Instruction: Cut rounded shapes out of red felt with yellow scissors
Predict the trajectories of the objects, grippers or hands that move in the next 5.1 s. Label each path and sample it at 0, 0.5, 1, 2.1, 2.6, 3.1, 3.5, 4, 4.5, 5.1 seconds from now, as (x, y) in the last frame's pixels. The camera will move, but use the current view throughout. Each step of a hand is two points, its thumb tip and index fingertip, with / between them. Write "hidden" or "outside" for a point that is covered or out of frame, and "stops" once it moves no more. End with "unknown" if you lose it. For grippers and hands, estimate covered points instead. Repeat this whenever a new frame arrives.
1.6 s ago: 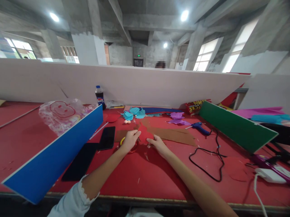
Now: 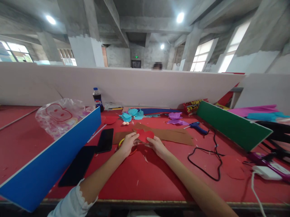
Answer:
yellow-handled scissors: (122, 143) (122, 143) (122, 143) (135, 139) (134, 139) (129, 124) (130, 128) (132, 129) stops
rounded red felt piece: (145, 136) (145, 136) (145, 135) (148, 133) (152, 131) (155, 128) (154, 129) (154, 130) stops
small brown felt piece: (140, 129) (140, 129) (140, 129) (142, 130) (144, 130) (145, 132) stops
left hand: (140, 135)/(139, 137) (140, 136)/(139, 137) (141, 136)/(140, 137) (135, 138)/(134, 138) (131, 145)/(129, 141) (128, 134)/(130, 124) (128, 135)/(130, 127) (127, 137)/(131, 130) stops
right hand: (148, 138)/(145, 137) (148, 137)/(147, 134) (149, 137)/(147, 135) (153, 134)/(151, 134) (156, 132)/(154, 133) (158, 131)/(156, 130) (159, 131)/(156, 130) (158, 131)/(156, 130) (159, 131)/(157, 130) (157, 132)/(154, 131)

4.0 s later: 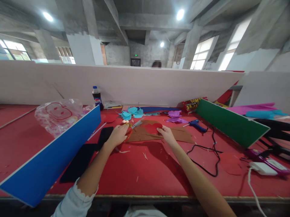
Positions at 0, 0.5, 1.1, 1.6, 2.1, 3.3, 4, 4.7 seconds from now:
left hand: (126, 135)/(131, 128) (128, 135)/(131, 131) (128, 135)/(132, 129) (130, 134)/(131, 127) (131, 135)/(132, 133) (131, 136)/(133, 131) (132, 137)/(134, 134) (131, 136)/(133, 131)

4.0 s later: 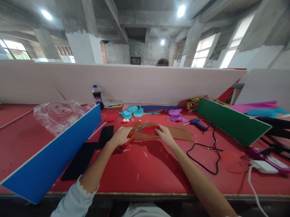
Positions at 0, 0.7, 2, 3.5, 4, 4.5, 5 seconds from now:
yellow-handled scissors: (135, 130) (134, 129) (130, 125) (124, 134) (124, 134) (124, 134) (129, 132)
rounded red felt piece: (151, 130) (152, 129) (154, 128) (143, 145) (143, 139) (144, 138) (148, 134)
small brown felt piece: (143, 133) (144, 132) (147, 130) (135, 149) (135, 145) (137, 144) (139, 134)
left hand: (132, 135)/(134, 133) (131, 135)/(133, 130) (128, 130)/(127, 125) (144, 139)/(143, 140) (141, 134)/(139, 135) (141, 133)/(139, 135) (132, 132)/(130, 132)
right hand: (156, 130)/(153, 129) (157, 129)/(153, 126) (160, 129)/(157, 129) (147, 143)/(145, 144) (147, 139)/(143, 136) (147, 138)/(143, 138) (151, 134)/(148, 134)

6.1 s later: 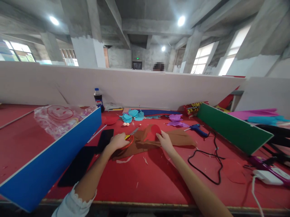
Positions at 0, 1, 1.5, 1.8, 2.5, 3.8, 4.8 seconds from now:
yellow-handled scissors: (130, 136) (137, 136) (137, 136) (136, 136) (135, 135) (137, 135) (139, 136)
rounded red felt piece: (154, 133) (160, 127) (157, 129) (159, 128) (159, 129) (157, 129) (156, 130)
left hand: (128, 141)/(125, 140) (132, 143)/(137, 136) (132, 144)/(137, 136) (131, 145)/(137, 136) (131, 143)/(136, 135) (131, 145)/(138, 137) (135, 143)/(139, 136)
right hand: (157, 134)/(155, 134) (163, 130)/(160, 127) (160, 131)/(157, 130) (162, 130)/(159, 128) (161, 130)/(159, 128) (159, 131)/(157, 130) (158, 132)/(156, 130)

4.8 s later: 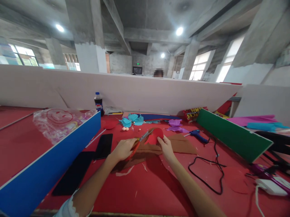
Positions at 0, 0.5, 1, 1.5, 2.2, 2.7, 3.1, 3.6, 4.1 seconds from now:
yellow-handled scissors: (139, 141) (140, 141) (140, 140) (139, 141) (138, 140) (135, 140) (133, 146) (137, 144) (137, 144)
rounded red felt piece: (156, 136) (156, 135) (154, 137) (153, 137) (153, 138) (153, 140) (145, 149) stops
small brown felt piece: (145, 146) (146, 148) (145, 148) (144, 148) (143, 146) (142, 146) (137, 154) (135, 160) (137, 158)
left hand: (134, 148)/(139, 142) (135, 149)/(138, 141) (136, 149)/(138, 141) (135, 148)/(137, 142) (132, 147)/(137, 140) (133, 147)/(131, 143) (134, 147)/(131, 146) (141, 146)/(140, 148) (141, 144)/(138, 147)
right hand: (158, 138)/(156, 136) (158, 138)/(155, 136) (157, 139)/(153, 137) (156, 139)/(153, 138) (157, 139)/(153, 137) (155, 140)/(152, 139) (147, 147)/(144, 147) (146, 151)/(141, 150) (147, 148)/(142, 145)

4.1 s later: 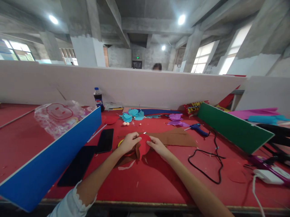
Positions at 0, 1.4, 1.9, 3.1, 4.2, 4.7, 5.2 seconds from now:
rounded red felt piece: (144, 145) (149, 139) (152, 135) (156, 132) stops
small brown felt piece: (137, 151) (142, 145) (143, 141) (147, 140) stops
left hand: (141, 138)/(138, 141) (135, 145)/(131, 142) (131, 143)/(129, 140) (138, 146)/(142, 135) stops
right hand: (147, 142)/(143, 139) (152, 137)/(149, 136) (156, 134)/(153, 133) (160, 132)/(157, 130) stops

